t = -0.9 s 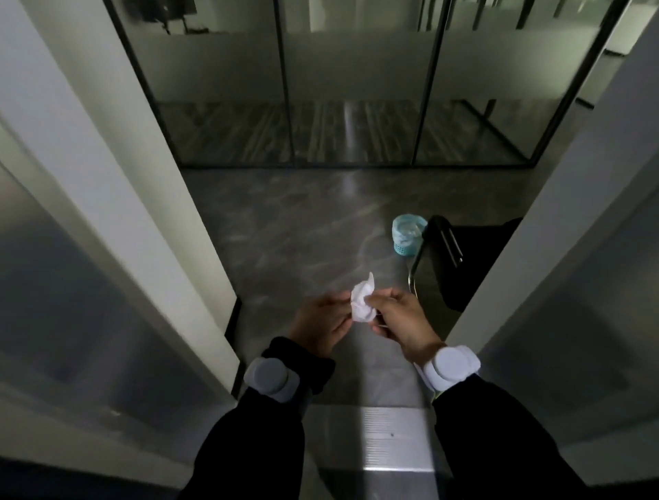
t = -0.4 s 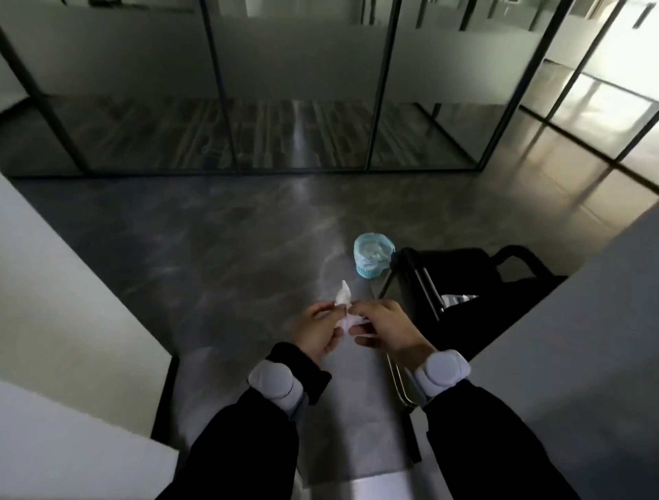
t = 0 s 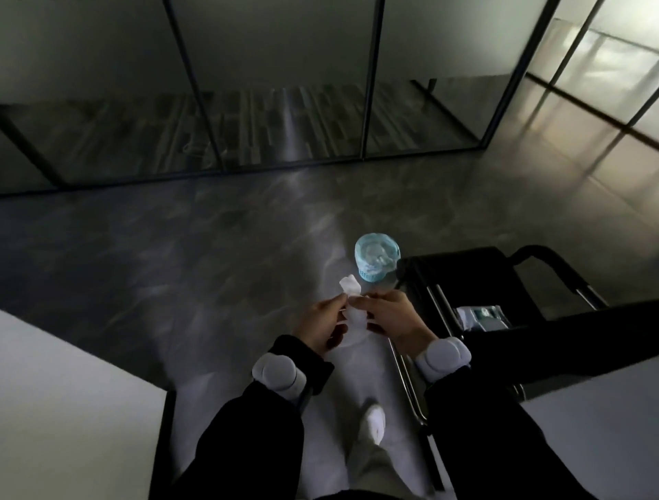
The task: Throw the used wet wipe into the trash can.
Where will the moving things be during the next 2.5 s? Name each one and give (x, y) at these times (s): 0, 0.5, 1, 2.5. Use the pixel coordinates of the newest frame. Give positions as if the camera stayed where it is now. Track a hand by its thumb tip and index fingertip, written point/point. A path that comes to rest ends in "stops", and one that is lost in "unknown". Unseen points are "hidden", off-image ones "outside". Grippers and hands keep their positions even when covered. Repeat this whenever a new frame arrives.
crumpled white wet wipe: (353, 302) (367, 202) (374, 177) (388, 188)
left hand: (346, 297)/(353, 307) (376, 204)/(370, 204) (372, 180)/(375, 186) (342, 153)/(344, 153)
right hand: (348, 300)/(353, 307) (360, 202)/(367, 204) (371, 176)/(371, 178) (389, 183)/(391, 189)

